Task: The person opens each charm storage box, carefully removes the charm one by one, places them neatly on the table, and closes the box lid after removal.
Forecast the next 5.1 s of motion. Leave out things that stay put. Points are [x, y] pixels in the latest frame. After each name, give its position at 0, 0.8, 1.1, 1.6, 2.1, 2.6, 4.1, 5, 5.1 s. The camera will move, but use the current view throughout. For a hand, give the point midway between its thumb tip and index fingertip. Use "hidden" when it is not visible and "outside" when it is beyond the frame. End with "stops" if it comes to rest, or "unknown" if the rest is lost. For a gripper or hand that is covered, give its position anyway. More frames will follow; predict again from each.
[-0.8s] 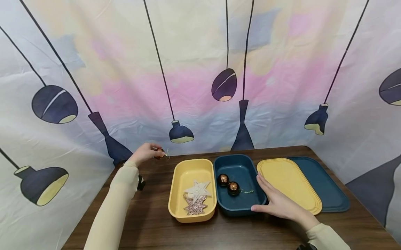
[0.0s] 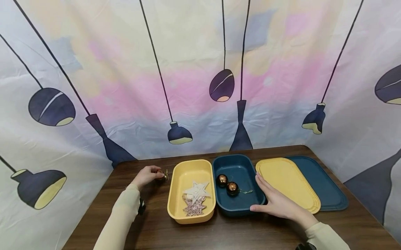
left hand: [157, 172] [157, 175] [157, 174] [157, 174] [158, 173] [158, 173] [158, 173] [159, 160] [159, 157]

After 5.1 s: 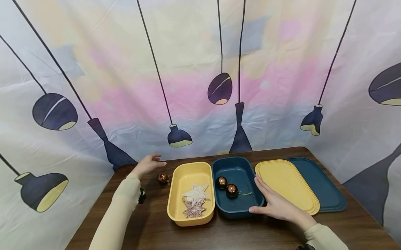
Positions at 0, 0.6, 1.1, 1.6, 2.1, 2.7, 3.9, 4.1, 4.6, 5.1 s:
left hand: [159, 160] [176, 149] [200, 146] [220, 152] [231, 160] [236, 170] [233, 188] [232, 193] [233, 193] [235, 189]

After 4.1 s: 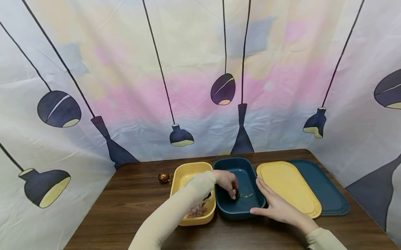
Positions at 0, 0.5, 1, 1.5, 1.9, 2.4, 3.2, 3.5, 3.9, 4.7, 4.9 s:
shiny bronze ball ornament: [233, 192] [234, 192] [236, 187] [237, 180] [233, 174] [222, 169] [200, 159] [191, 157] [177, 157] [157, 171] [155, 174]
left hand: [233, 194] [234, 194] [236, 189] [236, 183] [232, 175] [221, 168] [199, 159] [189, 156] [175, 157] [153, 170] [152, 173]

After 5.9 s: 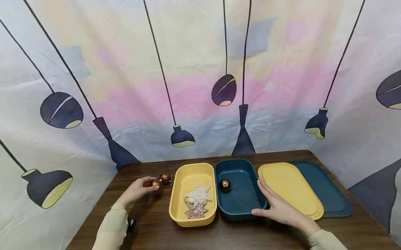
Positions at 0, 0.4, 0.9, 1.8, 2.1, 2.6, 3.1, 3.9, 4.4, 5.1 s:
left hand: [152, 184] [152, 186] [151, 188] [150, 185] [150, 186] [149, 185] [149, 185] [148, 184] [147, 183] [146, 171]

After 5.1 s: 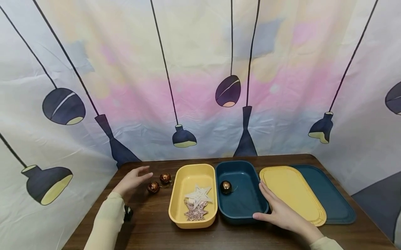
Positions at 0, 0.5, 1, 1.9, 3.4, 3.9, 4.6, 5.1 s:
shiny bronze ball ornament: [226, 187] [226, 187] [226, 187] [226, 187] [228, 188] [228, 189] [229, 188] [228, 179]
left hand: [146, 170] [157, 159] [178, 152] [216, 157] [229, 192] [226, 195] [227, 193] [227, 183]

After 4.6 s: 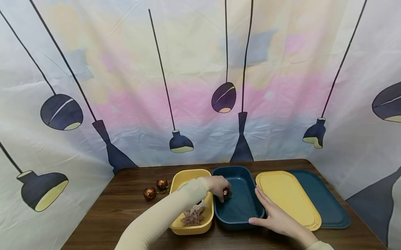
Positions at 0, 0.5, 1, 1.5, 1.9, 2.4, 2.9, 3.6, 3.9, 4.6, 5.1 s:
shiny bronze ball ornament: [225, 192] [225, 183] [215, 171] [198, 160] [184, 156] [163, 159] [152, 176] [152, 196] [154, 199] stops
left hand: [223, 198] [223, 188] [213, 174] [198, 161] [185, 156] [163, 159] [151, 175] [151, 196] [153, 201] stops

